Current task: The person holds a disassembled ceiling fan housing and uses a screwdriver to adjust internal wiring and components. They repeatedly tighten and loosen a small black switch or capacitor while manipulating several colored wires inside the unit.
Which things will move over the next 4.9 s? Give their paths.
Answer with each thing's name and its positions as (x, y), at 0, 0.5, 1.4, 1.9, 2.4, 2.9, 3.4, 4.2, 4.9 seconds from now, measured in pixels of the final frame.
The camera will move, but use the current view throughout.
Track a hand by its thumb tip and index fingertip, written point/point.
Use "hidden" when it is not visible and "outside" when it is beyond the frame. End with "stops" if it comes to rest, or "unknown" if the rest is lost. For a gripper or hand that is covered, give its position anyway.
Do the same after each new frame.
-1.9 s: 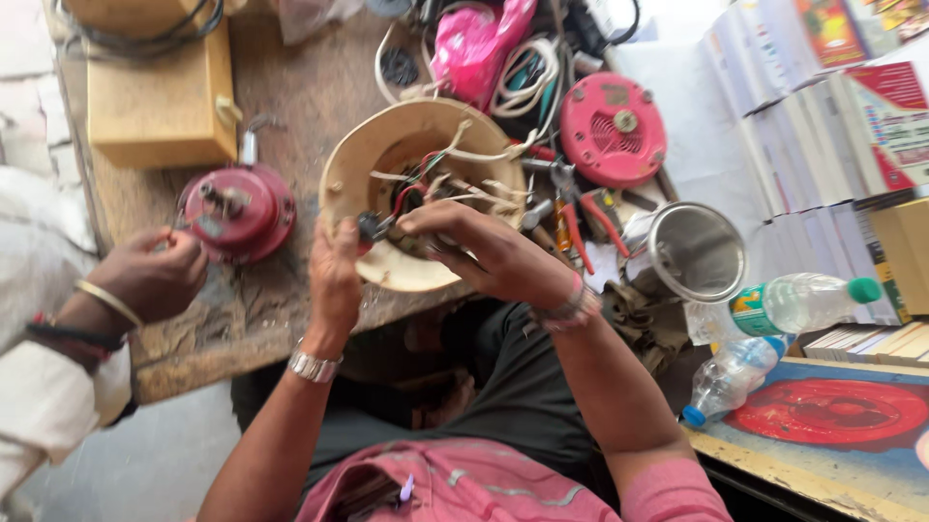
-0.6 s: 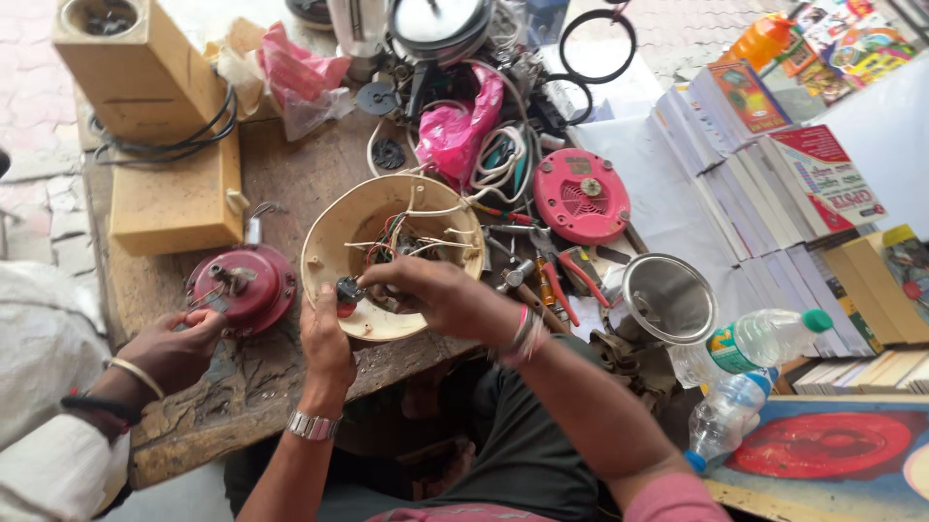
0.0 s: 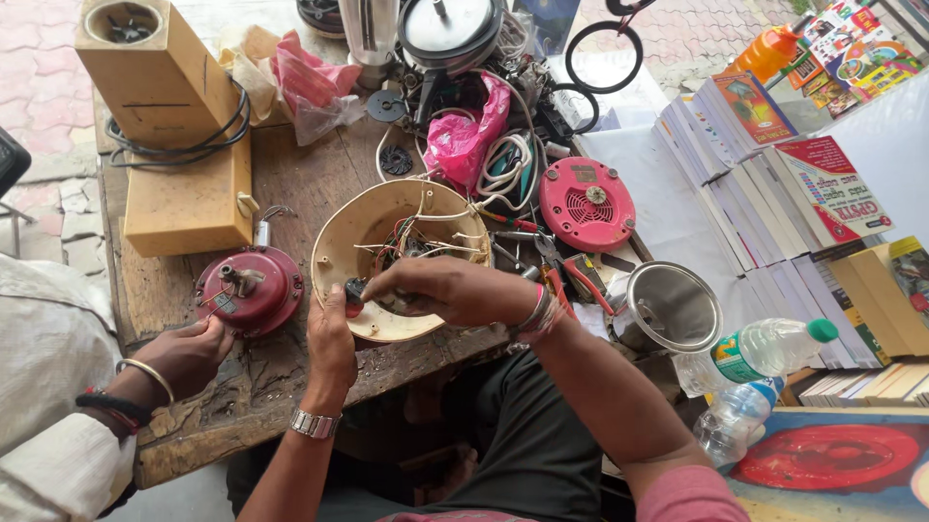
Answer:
cream round housing with wiring: (401, 261) (398, 262) (406, 255) (433, 322) (435, 318) (442, 312) (434, 308) (422, 279) (423, 277)
black-handled screwdriver: (406, 302) (433, 260) (474, 195) (504, 239) (500, 255) (490, 241) (508, 247) (486, 211) (480, 220)
left hand: (336, 282)/(348, 278) (330, 294)/(334, 274) (331, 257)/(345, 244) (357, 332)/(367, 312) (359, 327)/(372, 311) (368, 319)/(378, 305) (359, 307)/(373, 300) (348, 274)/(360, 261) (349, 272)/(363, 262)
right hand: (401, 313)/(365, 292) (411, 298)/(395, 260) (461, 214)/(464, 167) (503, 268)/(512, 222) (498, 278)/(506, 236) (493, 263)/(485, 226) (493, 268)/(499, 233) (480, 233)/(467, 193) (473, 247)/(458, 211)

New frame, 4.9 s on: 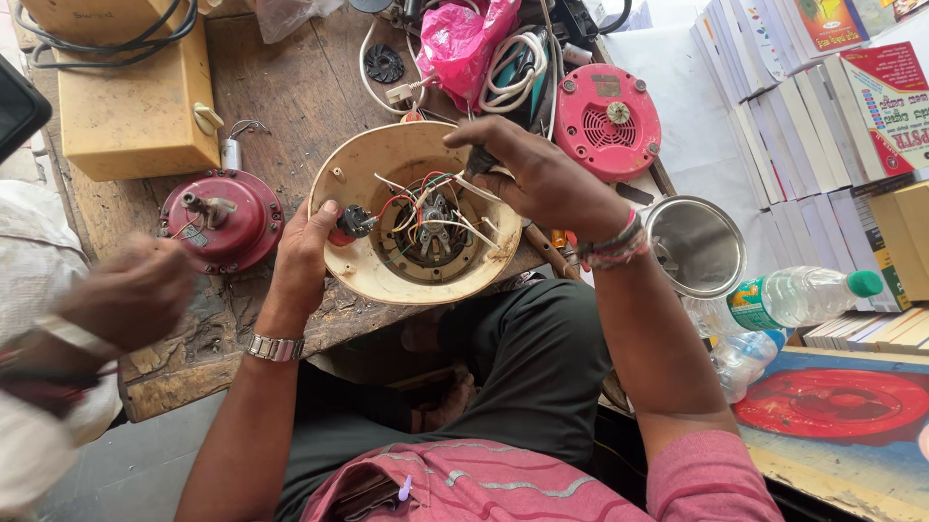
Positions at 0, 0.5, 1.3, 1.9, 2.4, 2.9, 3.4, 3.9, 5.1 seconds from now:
black-handled screwdriver: (480, 157) (482, 142) (617, 183) (534, 210) stops
left hand: (329, 207)/(346, 193) (330, 213)/(344, 198) (331, 233)/(341, 213) (373, 228)/(362, 206) (428, 184)/(415, 158) (398, 179)/(392, 162) (436, 184)/(434, 167) (413, 193)/(416, 179) (411, 201)/(408, 199)
right hand: (472, 183)/(454, 139) (474, 159)/(469, 112) (593, 180)/(612, 170) (547, 200)/(541, 190) (546, 201)/(540, 194) (567, 186)/(564, 178) (488, 252)/(490, 233) (418, 218)/(427, 189) (407, 222)/(410, 209)

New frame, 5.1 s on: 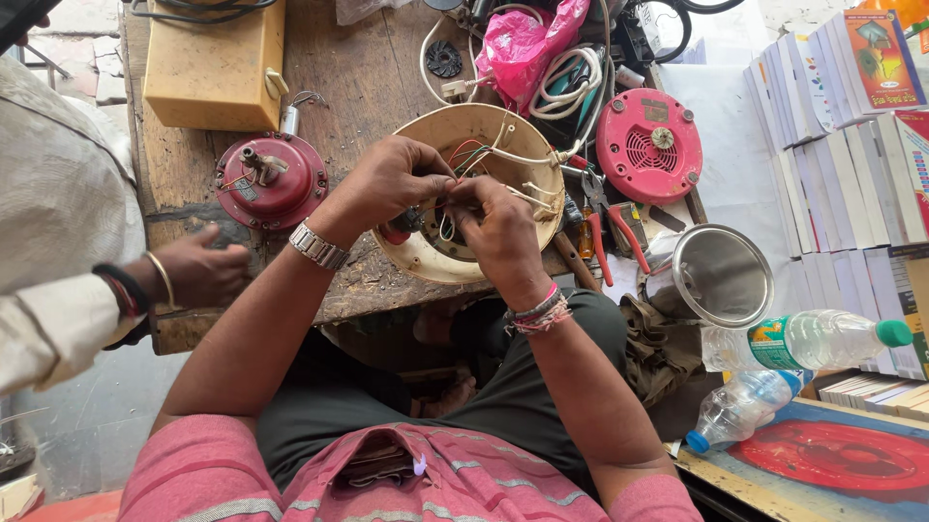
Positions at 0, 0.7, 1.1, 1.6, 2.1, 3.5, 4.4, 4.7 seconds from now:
left hand: (456, 187)/(453, 185) (444, 203)/(449, 178) (447, 210)/(454, 184) (434, 218)/(438, 199) (418, 223)/(420, 215) (405, 226)/(405, 207) (401, 226)/(403, 205) (398, 223)/(400, 204)
right hand: (450, 205)/(455, 193) (457, 215)/(469, 205) (458, 211)/(471, 196) (463, 221)/(458, 208) (445, 231)/(451, 222) (443, 228)/(443, 218) (442, 227)/(443, 217) (436, 224)/(436, 215)

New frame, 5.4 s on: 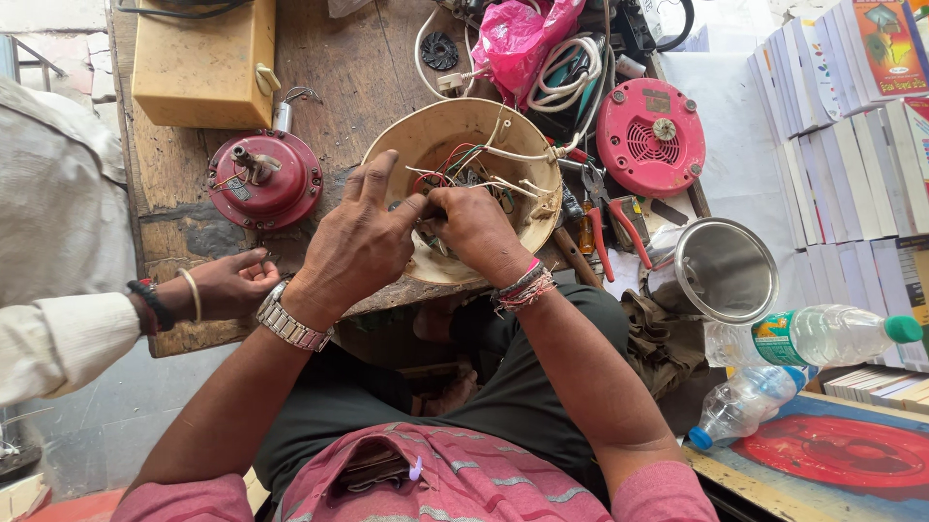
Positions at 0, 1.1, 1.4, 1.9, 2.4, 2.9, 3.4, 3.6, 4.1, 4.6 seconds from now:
left hand: (405, 229)/(418, 193) (407, 232)/(401, 192) stops

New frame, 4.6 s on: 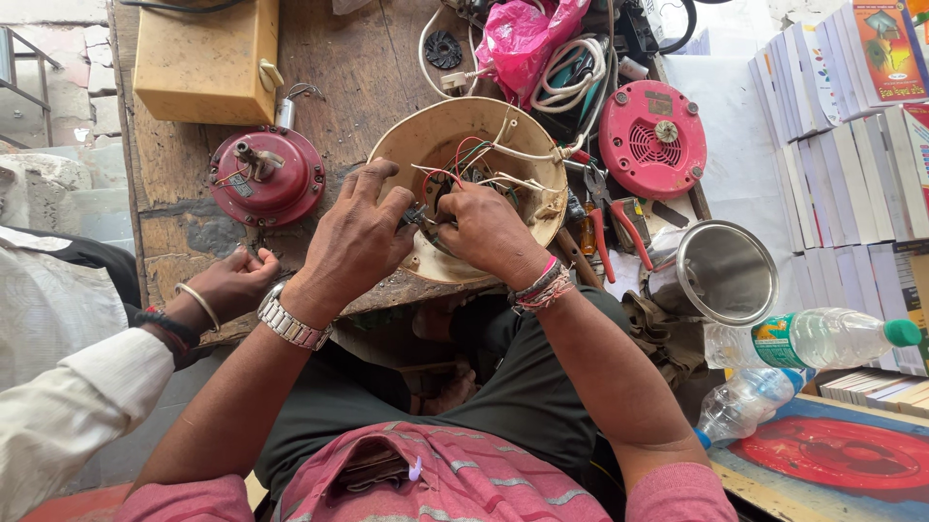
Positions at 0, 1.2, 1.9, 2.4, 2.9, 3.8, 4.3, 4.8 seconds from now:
left hand: (413, 231)/(406, 196) (415, 224)/(419, 220) (418, 218)/(417, 206) (430, 221)/(421, 202) (425, 217)/(423, 210) (389, 215)/(395, 190) stops

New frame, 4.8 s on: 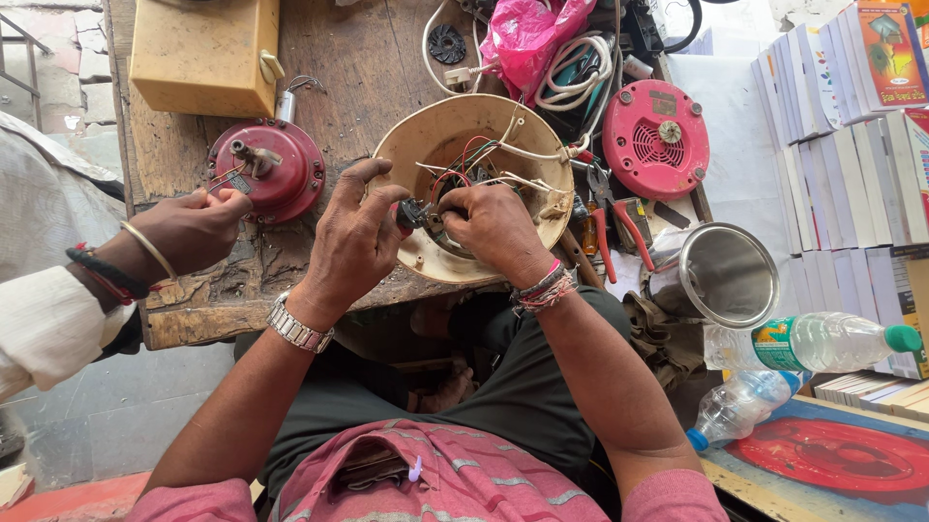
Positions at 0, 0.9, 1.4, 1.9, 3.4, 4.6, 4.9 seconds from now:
left hand: (396, 218)/(401, 193) (395, 217)/(402, 193) (398, 215)/(403, 193) (430, 231)/(432, 206) (424, 207)/(426, 209) (353, 146)/(343, 149) (341, 182)/(334, 178)
right hand: (446, 217)/(440, 207) (444, 215)/(440, 206) (446, 216)/(441, 207) (454, 220)/(447, 207) (479, 192)/(473, 186) (462, 198)/(462, 188) (463, 199)/(462, 189)

